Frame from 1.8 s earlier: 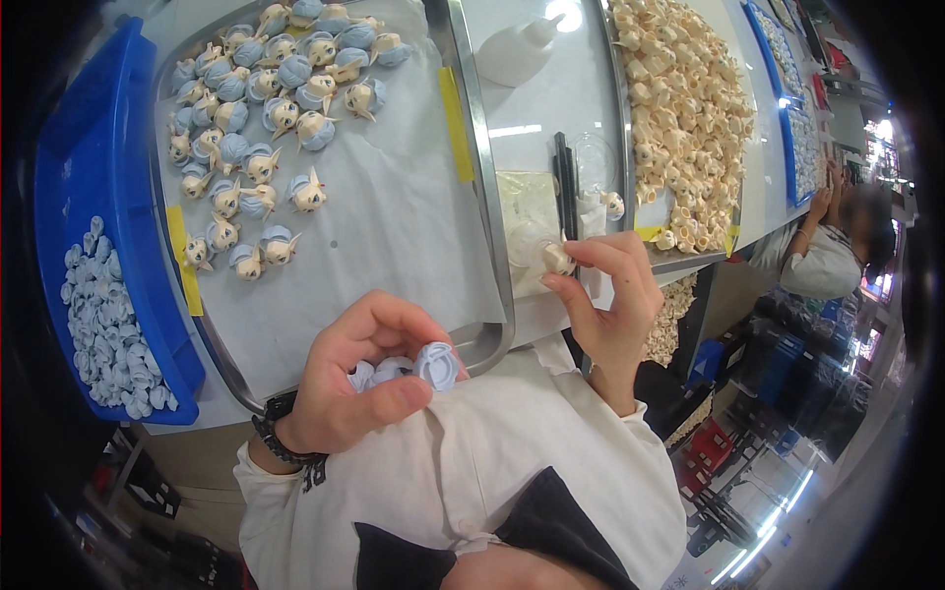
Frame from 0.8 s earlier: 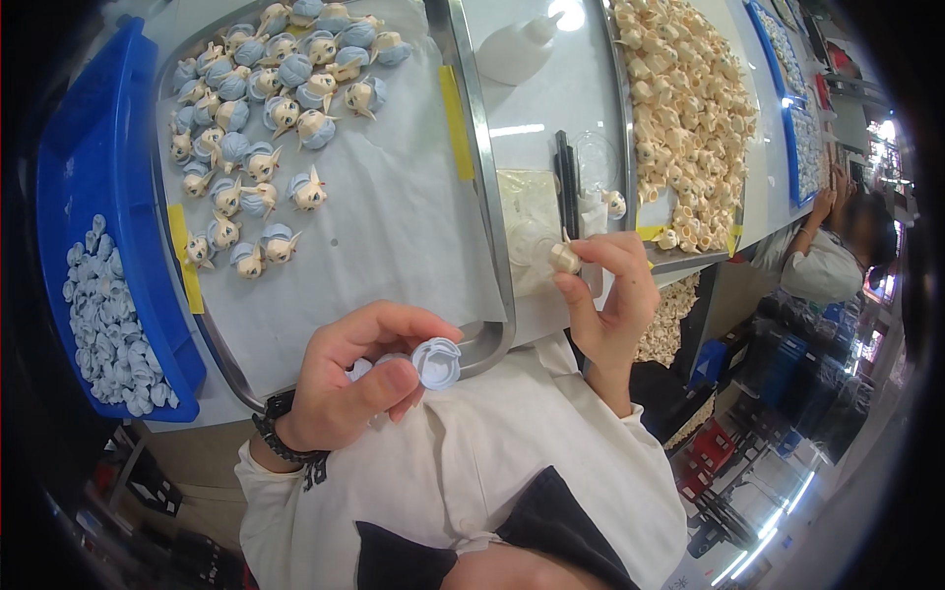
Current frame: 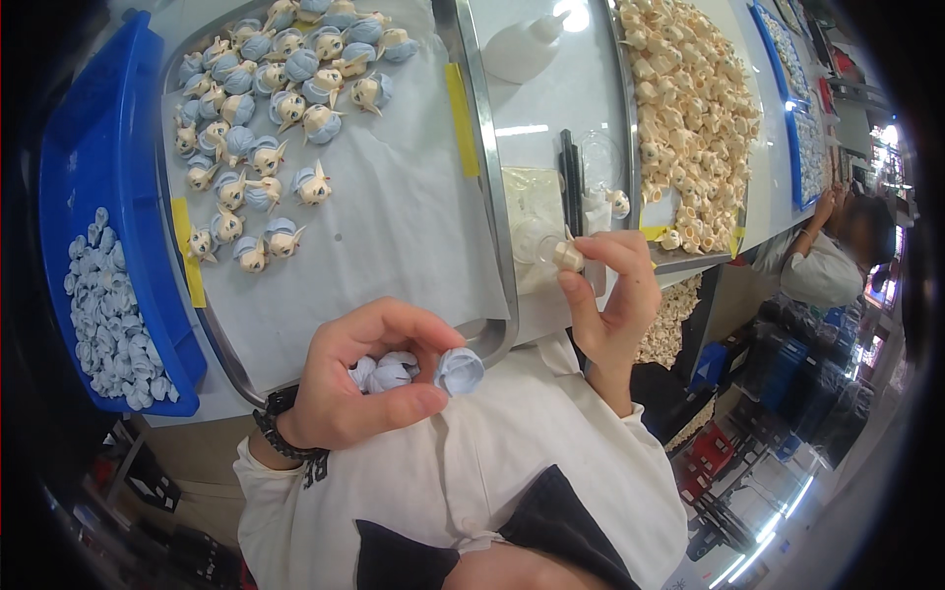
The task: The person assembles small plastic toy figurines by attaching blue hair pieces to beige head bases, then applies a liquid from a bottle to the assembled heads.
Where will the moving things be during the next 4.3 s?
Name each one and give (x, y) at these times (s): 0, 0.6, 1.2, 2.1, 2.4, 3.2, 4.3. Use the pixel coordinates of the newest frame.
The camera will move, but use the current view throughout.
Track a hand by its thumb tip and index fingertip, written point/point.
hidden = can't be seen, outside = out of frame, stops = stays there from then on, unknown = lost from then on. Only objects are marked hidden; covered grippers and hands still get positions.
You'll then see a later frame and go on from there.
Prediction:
beige doll head: (567, 257) (497, 379) (494, 381) (477, 388) (361, 178) (348, 184) (348, 184)
blue hair piece: (459, 370) (473, 366) (476, 379) (372, 219) (346, 176) stops
beige doll head: hidden hidden hidden hidden hidden (624, 379) (474, 356)
handful of blue hair pieces: (384, 372) (389, 380) (409, 400) (408, 377) (401, 372) (385, 359) (396, 377)
left hand: (437, 399)/(451, 338) (458, 401)/(452, 355) (476, 410)/(456, 375) (465, 400)/(455, 375) (346, 228)/(331, 183) (403, 347)/(453, 337) (429, 391)/(462, 361)
right hand: (560, 271)/(585, 245) (482, 403)/(514, 366) (481, 403)/(507, 366) (470, 405)/(482, 339) (684, 237)/(703, 204) (617, 400)/(691, 340) (485, 376)/(481, 363)

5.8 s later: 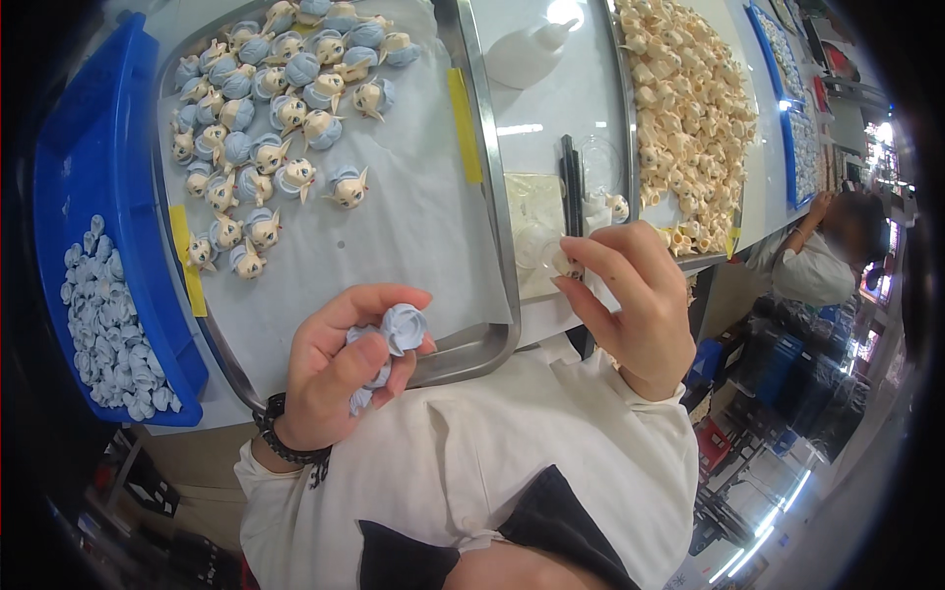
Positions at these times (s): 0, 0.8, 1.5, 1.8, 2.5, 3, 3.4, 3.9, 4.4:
beige doll head: (570, 265) (568, 259) (568, 261) (568, 260) (510, 373) (489, 372) (471, 367) (393, 294) (319, 219)
blue hair piece: (403, 326) (401, 321) (424, 338) (432, 344) (471, 363) (471, 362) (455, 357) (450, 385) (308, 214)
handful of blue hair pieces: (368, 364) (364, 360) (371, 347) (377, 348) (394, 366) (396, 374) (391, 373) (399, 381) (273, 293)
left hand: (371, 342)/(416, 295) (367, 333)/(410, 287) (405, 368)/(424, 307) (412, 373)/(433, 308) (449, 387)/(464, 336) (449, 384)/(467, 341) (444, 373)/(454, 336) (451, 412)/(456, 372) (314, 266)/(298, 216)
right hand: (572, 280)/(577, 247) (565, 277)/(578, 247) (554, 279)/(586, 256) (555, 279)/(585, 254) (498, 405)/(523, 357) (481, 390)/(500, 358) (464, 381)/(484, 354) (475, 430)/(482, 385) (665, 226)/(673, 206)

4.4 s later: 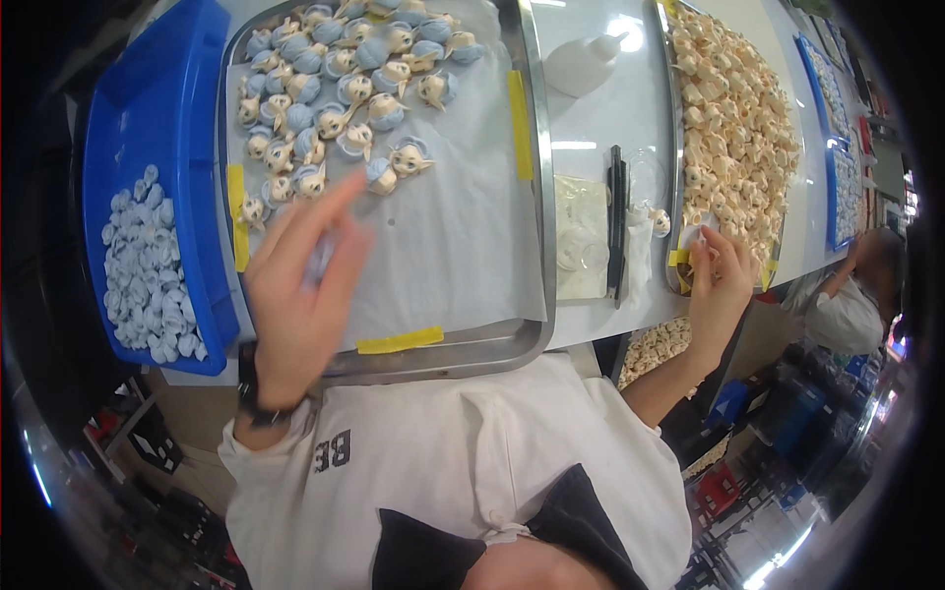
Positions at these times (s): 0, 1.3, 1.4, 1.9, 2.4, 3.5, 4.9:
beige doll head: hidden (658, 285) (628, 271) (608, 269) (606, 268) (606, 266) (515, 364)
blue hair piece: hidden (488, 354) (499, 374) (490, 362) (494, 331) (494, 335) (496, 361)
handful of blue hair pieces: (317, 260) (430, 370) (440, 378) (428, 365) (416, 347) (416, 345) hidden
left hand: (362, 239)/(353, 190) (475, 377)/(514, 337) (484, 384)/(518, 342) (491, 393)/(495, 328) (476, 362)/(491, 304) (473, 357)/(488, 305) (491, 364)/(498, 358)
right hand: (705, 247)/(715, 228) (612, 340)/(656, 302) (629, 288)/(660, 248) (600, 282)/(615, 248) (593, 284)/(621, 258) (596, 278)/(622, 254) (490, 388)/(516, 332)

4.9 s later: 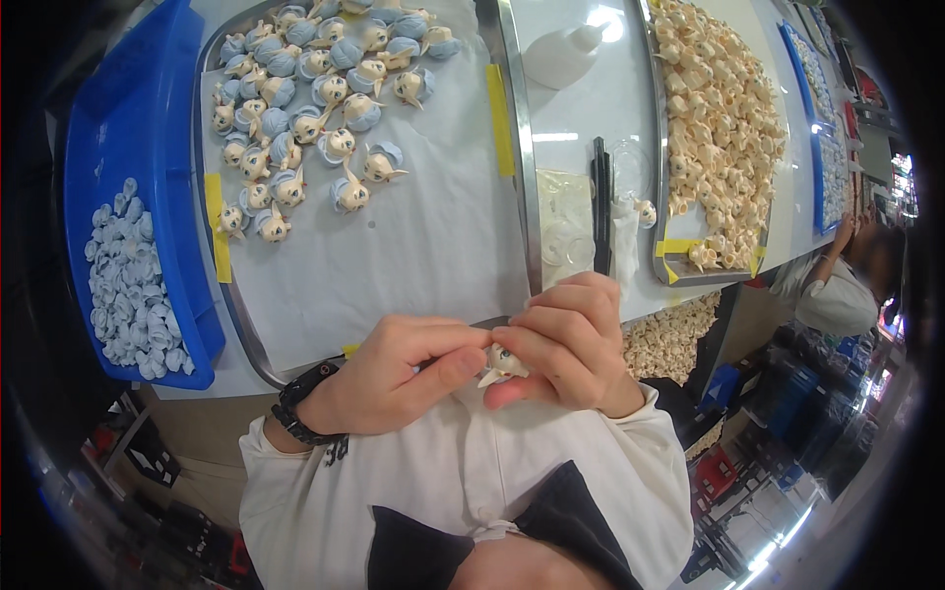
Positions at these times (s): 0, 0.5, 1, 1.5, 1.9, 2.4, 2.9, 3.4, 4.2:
beige doll head: (505, 361) (423, 227) (407, 175) stops
blue hair piece: (486, 358) (412, 219) (402, 161) stops
beige doll head: hidden hidden hidden (570, 393) (523, 365) (617, 266) (596, 260) stops
blue hair piece: hidden hidden (426, 277) (429, 291) (432, 303) (457, 325) (470, 328) (470, 337) (468, 347)
handful of blue hair pieces: hidden hidden (416, 324) (463, 377) (419, 360) (421, 378) (433, 374) (421, 366) (400, 353)
left hand: (481, 362)/(487, 356) (430, 264)/(415, 214) (402, 243)/(454, 236) (464, 347)/(505, 357) (408, 266)/(466, 289) (446, 326)/(498, 305) (452, 333)/(496, 298) (446, 340)/(477, 321) (449, 355)/(476, 324)
right hand: (480, 386)/(505, 329) (671, 306)/(701, 250) (705, 216)/(723, 205) (570, 418)/(597, 394) (515, 380)/(527, 352) (616, 282)/(638, 252) (600, 278)/(609, 248) (595, 279)/(596, 242) (595, 277)/(611, 255)

